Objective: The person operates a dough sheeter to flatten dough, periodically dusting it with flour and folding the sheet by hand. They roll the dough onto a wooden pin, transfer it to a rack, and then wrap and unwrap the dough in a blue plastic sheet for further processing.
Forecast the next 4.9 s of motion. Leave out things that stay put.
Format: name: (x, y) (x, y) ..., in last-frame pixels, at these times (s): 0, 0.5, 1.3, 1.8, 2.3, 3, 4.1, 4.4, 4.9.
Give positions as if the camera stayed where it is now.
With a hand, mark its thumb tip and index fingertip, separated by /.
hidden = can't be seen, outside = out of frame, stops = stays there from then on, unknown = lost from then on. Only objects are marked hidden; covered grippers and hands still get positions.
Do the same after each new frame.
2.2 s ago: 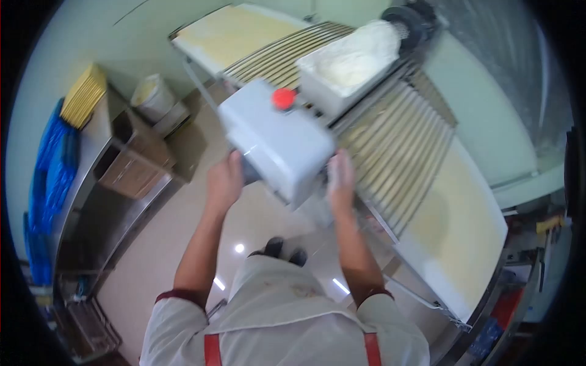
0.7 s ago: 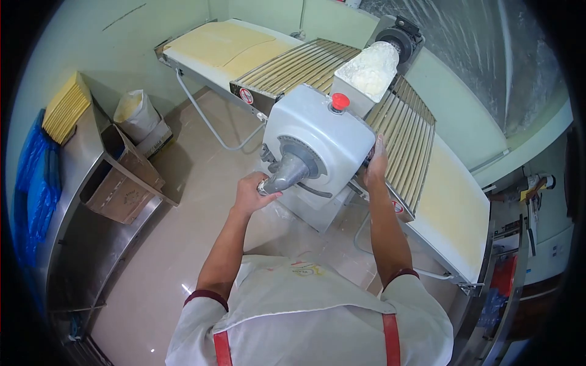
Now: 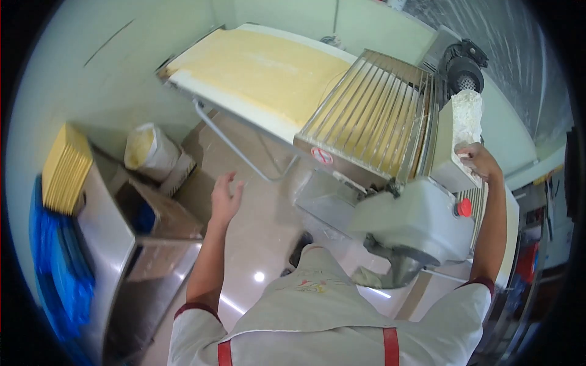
pale yellow dough sheet: (293, 87) (299, 90) (267, 74) (284, 92) (284, 87) (280, 80) (280, 77) (278, 82) (275, 85)
left hand: (241, 185)/(234, 175) (289, 88)/(295, 75) (247, 78)/(264, 71) (300, 48)/(305, 46) (309, 45)/(312, 50) (300, 40)/(303, 44) (306, 35)/(310, 41) (299, 42)/(302, 46) (299, 43)/(300, 48)

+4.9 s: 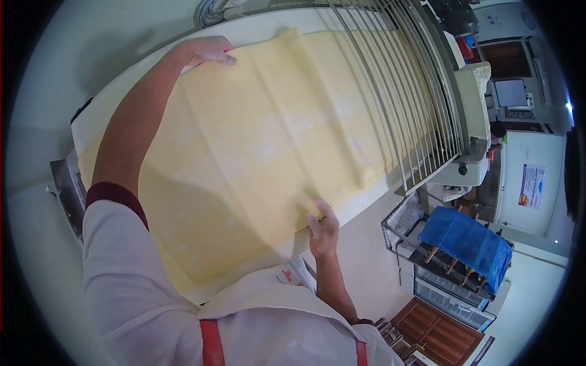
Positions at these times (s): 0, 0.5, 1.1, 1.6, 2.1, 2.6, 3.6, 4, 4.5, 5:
pale yellow dough sheet: (266, 146) (271, 140) (255, 145) (274, 140) (285, 140) (326, 126) (391, 103) (414, 104) (450, 79) (450, 79)
left hand: (238, 58)/(238, 61) (259, 34)/(254, 43) (229, 27)/(237, 27) (193, 91)/(199, 87) (185, 98)/(191, 92) (226, 68)/(228, 61) (319, 43)/(312, 35) (404, 160)/(406, 145) (411, 207)/(408, 204) (458, 189)/(455, 192)
right hand: (305, 218)/(319, 199) (343, 207)/(361, 195) (336, 232)/(349, 213) (277, 236)/(279, 225) (271, 241)/(277, 226) (295, 231)/(302, 223) (368, 182)/(369, 171) (481, 166)/(480, 158) (487, 175)/(489, 171) (488, 179)/(490, 178)

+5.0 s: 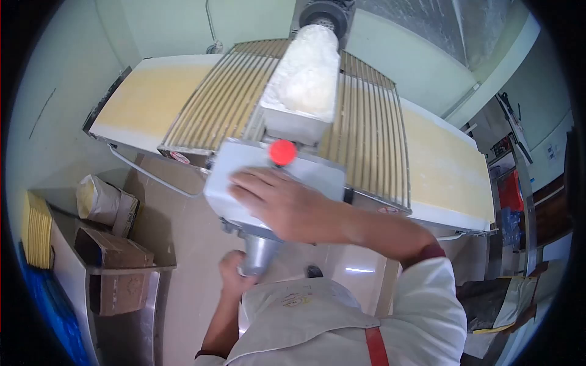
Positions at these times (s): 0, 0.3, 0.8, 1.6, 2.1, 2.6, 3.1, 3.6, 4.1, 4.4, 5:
pale yellow dough sheet: (403, 156) (403, 156) (403, 156) (403, 156) (403, 156) (418, 166) (412, 170) (416, 174) (408, 174) (410, 167) (410, 165)
left hand: (259, 267)/(248, 263) (254, 261)/(242, 260) (260, 271)/(238, 258) (233, 138)/(213, 131) (247, 172)/(224, 158) (395, 214)/(396, 204) (441, 209)/(435, 197) (429, 196)/(426, 192) (434, 196)/(431, 195) (436, 189)/(430, 191) (434, 184)/(427, 186)
right hand: (251, 211)/(236, 188) (203, 207)/(210, 190) (209, 173)/(204, 163) (435, 87)/(431, 89) (460, 122)/(456, 117) (475, 156)/(473, 152) (430, 158)/(430, 144) (445, 174)/(441, 157) (434, 128)/(431, 121) (445, 122)/(438, 118) (442, 119)/(435, 115)

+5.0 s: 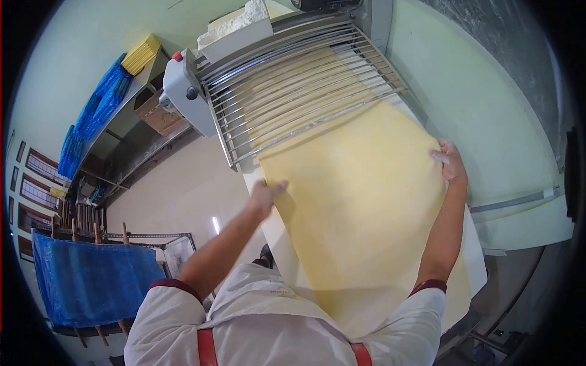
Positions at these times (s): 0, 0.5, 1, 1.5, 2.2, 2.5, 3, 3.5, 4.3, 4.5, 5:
pale yellow dough sheet: (353, 188) (350, 184) (354, 184) (348, 184) (354, 184) (348, 182) (349, 175) (342, 173) (328, 155) (317, 134) (312, 120)
left hand: (285, 183)/(285, 182) (289, 188)/(288, 187) (293, 194)/(292, 192) (290, 198)/(290, 199) (288, 196)/(290, 196) (265, 177)/(272, 178) (277, 177)/(280, 173) (290, 203)/(294, 203) (303, 220)/(303, 217) (298, 202)/(298, 200) (266, 179)/(269, 179)
right hand: (426, 160)/(423, 149) (422, 167)/(418, 155) (420, 173)/(417, 163) (419, 175)/(415, 168) (423, 174)/(419, 164) (431, 166)/(427, 159) (441, 179)/(437, 166) (425, 190)/(421, 178) (410, 196)/(409, 187) (397, 171)/(396, 164) (409, 133)/(408, 129)

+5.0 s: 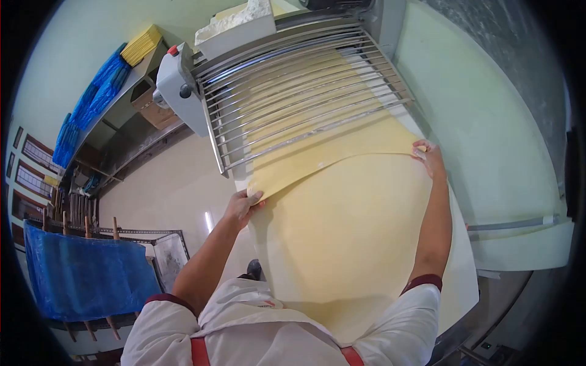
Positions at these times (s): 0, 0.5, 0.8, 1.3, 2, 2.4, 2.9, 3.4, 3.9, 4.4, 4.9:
pale yellow dough sheet: (311, 124) (306, 96) stops
long wooden rolling pin: hidden hidden hidden hidden hidden (83, 264) (106, 283) (150, 346) (235, 336) (358, 279) (385, 287)
dough sheeter thickness lever: (159, 97) (159, 97) (159, 97) (159, 94) (155, 110) (156, 112) (157, 115) stops
left hand: (259, 189)/(262, 189) (219, 198)/(223, 195) (151, 118)/(152, 115) (155, 94)/(166, 91) (157, 103)/(164, 112) (134, 194)/(147, 187) (145, 167)/(154, 154) (160, 73)/(163, 61) (168, 61)/(171, 46) (176, 58)/(175, 45) (247, 84)/(256, 66)
right hand: (413, 147)/(412, 143) (248, 185)/(247, 167) (309, 148)/(315, 134) (185, 71)/(189, 75) (168, 116)/(180, 114) (85, 285)/(84, 287) (85, 252)/(85, 253) (118, 278)/(118, 280) (212, 316)/(230, 334) (329, 281)/(356, 297) (350, 292)/(379, 307)

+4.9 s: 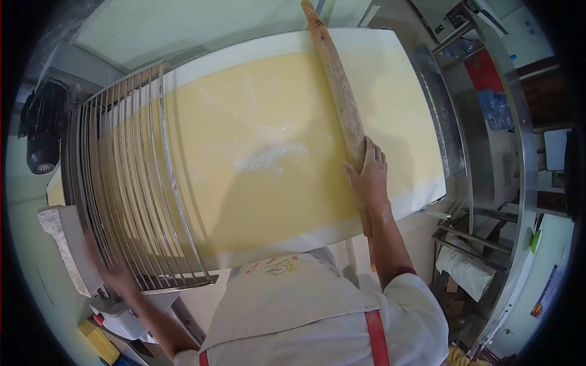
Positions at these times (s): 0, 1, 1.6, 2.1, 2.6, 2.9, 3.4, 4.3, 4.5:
pale yellow dough sheet: (247, 160) (251, 152) (271, 151) (242, 158) (202, 188) (205, 172) (254, 156) (190, 186) (190, 186)
long wooden rolling pin: (351, 128) (332, 134) (310, 139) (310, 139) (260, 174) (274, 163) (288, 146) (204, 187) (204, 187)
left hand: (123, 254)/(105, 243) (289, 147)/(300, 119) (326, 56)/(326, 49) (236, 60)/(236, 53) (149, 325)/(149, 320) (157, 330)/(155, 325) (261, 86)/(247, 68) (152, 364)/(147, 358) outside/(137, 365)
right hand: (348, 167)/(371, 138) (338, 182)/(352, 150) (366, 182)/(370, 175) (336, 163)/(342, 145) (221, 196)/(221, 167) (256, 182)/(257, 155) (294, 176)/(295, 151) (122, 259)/(123, 235) (118, 308)/(112, 290)

